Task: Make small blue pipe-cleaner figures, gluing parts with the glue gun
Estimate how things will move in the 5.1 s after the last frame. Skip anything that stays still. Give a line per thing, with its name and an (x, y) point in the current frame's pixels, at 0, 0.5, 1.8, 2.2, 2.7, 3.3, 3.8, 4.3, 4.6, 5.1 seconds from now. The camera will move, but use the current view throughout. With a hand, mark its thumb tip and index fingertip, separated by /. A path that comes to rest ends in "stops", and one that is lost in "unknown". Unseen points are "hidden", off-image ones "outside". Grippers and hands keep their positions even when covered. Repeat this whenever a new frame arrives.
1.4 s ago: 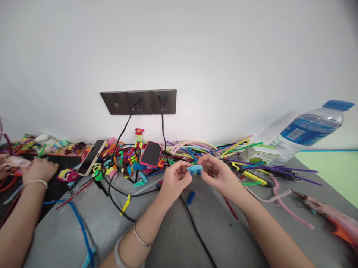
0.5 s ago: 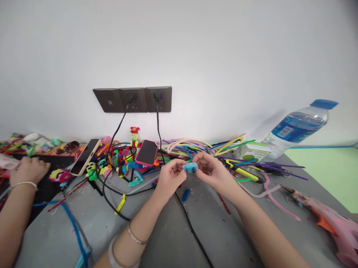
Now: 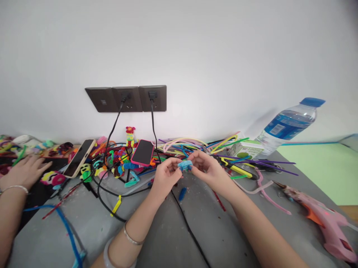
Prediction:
light blue pipe-cleaner figure: (185, 165) (184, 164) (185, 166) (186, 167) (187, 170) (189, 173) (185, 167) (182, 165) stops
left hand: (186, 169)/(183, 164) (185, 165)/(181, 163) (183, 166)/(182, 160) (187, 171)/(184, 162) (189, 174)/(188, 169) (189, 172)/(191, 172) (185, 167)/(184, 163) (183, 168)/(180, 162) stops
right hand: (186, 165)/(189, 163) (190, 163)/(187, 160) (190, 162)/(190, 166) (191, 164)/(190, 165) (189, 170)/(190, 169) (191, 171)/(192, 171) (198, 155)/(196, 162) (191, 165)/(190, 166) (191, 166)/(190, 167) (188, 167)/(189, 160)

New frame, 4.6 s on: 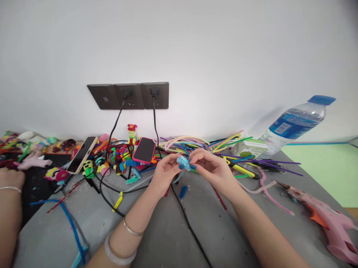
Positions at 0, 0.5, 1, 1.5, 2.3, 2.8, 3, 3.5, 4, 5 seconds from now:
light blue pipe-cleaner figure: (183, 162) (186, 162) (185, 163) (190, 167) (207, 192) (203, 193) (196, 192) stops
left hand: (184, 165)/(181, 159) (185, 165)/(181, 158) (185, 168)/(182, 158) (188, 169)/(183, 161) (193, 190)/(199, 184) (193, 187)/(200, 176) (185, 175)/(194, 162) (178, 168)/(182, 157) (174, 170)/(182, 160) (181, 167)/(185, 162)
right hand: (192, 164)/(191, 165) (189, 166)/(191, 158) (189, 164)/(188, 160) (225, 148)/(223, 147) (205, 156)/(200, 157) (200, 158)/(190, 152) (199, 159)/(190, 152) (196, 154)/(188, 148) (199, 154)/(189, 149) (197, 158)/(195, 158)

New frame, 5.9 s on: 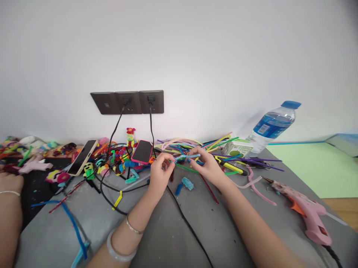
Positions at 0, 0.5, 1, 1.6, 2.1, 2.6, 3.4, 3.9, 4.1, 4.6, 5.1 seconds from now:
short light blue pipe cleaner: (186, 157) (186, 159) (184, 166) (184, 167) (185, 173) (185, 167) (184, 166) (185, 169) (186, 169) (185, 169) (181, 165)
left hand: (172, 163)/(174, 162) (177, 164)/(177, 161) (179, 161)/(178, 160) (181, 162)/(175, 162) (184, 165)/(180, 168) (186, 167)/(184, 165) (183, 167)/(185, 162) (184, 169)/(185, 167) (185, 170)/(186, 169) (183, 168)/(183, 169) (181, 165)/(181, 162)
right hand: (190, 160)/(190, 158) (186, 159)/(185, 160) (187, 162)/(187, 163) (188, 162)/(186, 164) (187, 166)/(188, 164) (187, 163)/(188, 164) (187, 162)/(188, 164) (187, 164)/(188, 167) (187, 166)/(188, 168) (188, 165)/(187, 167) (185, 164)/(184, 166)

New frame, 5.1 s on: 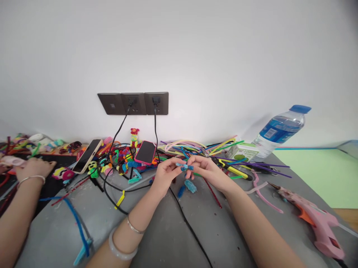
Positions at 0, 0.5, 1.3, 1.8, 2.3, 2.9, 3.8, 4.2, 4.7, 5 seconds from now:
light blue pipe-cleaner figure: (191, 186) (191, 186) (191, 186) (191, 186) (191, 186) (190, 186) (189, 169) (190, 170) (189, 171) (186, 168)
short light blue pipe cleaner: (184, 167) (184, 167) (187, 166) (191, 169) (191, 166) (195, 161) (198, 158) (197, 158) (196, 158) (198, 160)
left hand: (185, 167)/(184, 163) (183, 165)/(181, 162) (184, 164)/(180, 161) (192, 173)/(188, 171) (181, 162)/(175, 162) (190, 177)/(188, 168) (188, 174)/(187, 166) (190, 170)/(189, 166) (186, 166)/(188, 167) (183, 164)/(184, 165)
right hand: (188, 166)/(187, 168) (188, 168)/(189, 169) (192, 166)/(193, 165) (193, 163)/(191, 164) (201, 158)/(200, 156) (195, 159)/(194, 161) (198, 159)/(195, 158) (197, 161)/(195, 161) (194, 163)/(194, 164) (193, 165)/(193, 166)

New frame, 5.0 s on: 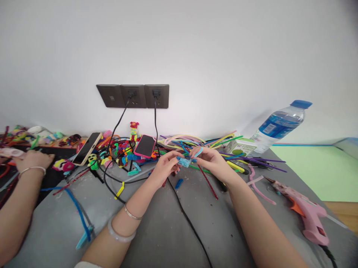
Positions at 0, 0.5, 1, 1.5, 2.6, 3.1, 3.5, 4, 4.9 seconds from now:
light blue pipe-cleaner figure: (185, 162) (184, 163) (183, 163) (186, 168) (186, 170) (186, 170) (182, 165) (193, 181) (194, 174)
short light blue pipe cleaner: (197, 154) (197, 158) (196, 156) (199, 158) (192, 161) (194, 160) (193, 163) (201, 154) (191, 158)
left hand: (181, 158)/(183, 159) (181, 158)/(182, 158) (182, 159)/(182, 160) (185, 164)/(185, 164) (185, 164)/(184, 166) (185, 165)/(184, 166) (182, 162)/(180, 162) (194, 178)/(194, 176) (190, 164)/(186, 166)
right hand: (191, 159)/(191, 160) (191, 162)/(191, 163) (190, 161)/(191, 162) (193, 162)/(193, 165) (190, 168)/(193, 173) (191, 167)/(194, 170) (193, 169)/(196, 173) (200, 155)/(200, 159) (190, 160)/(190, 161)

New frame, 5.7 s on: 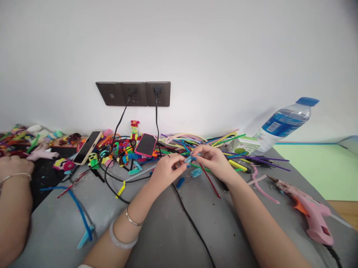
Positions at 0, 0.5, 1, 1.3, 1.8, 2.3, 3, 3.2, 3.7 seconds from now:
short light blue pipe cleaner: (189, 159) (188, 159) (188, 159) (185, 158) (182, 156) (182, 161) (178, 154) (178, 155) (185, 158)
left hand: (186, 165)/(187, 164) (185, 163)/(188, 163) (183, 161)/(188, 160) (184, 157)/(186, 157) (186, 158)/(184, 156) (188, 164)/(184, 167) (184, 156)/(181, 154) (182, 156)/(176, 157) (190, 162)/(184, 162)
right hand: (192, 157)/(193, 157) (191, 157)/(192, 158) (191, 157)/(192, 158) (187, 158)/(190, 158) (186, 155)/(188, 159) (185, 167)/(187, 168) (183, 160)/(185, 162) (183, 161)/(185, 162) (190, 159)/(194, 159)

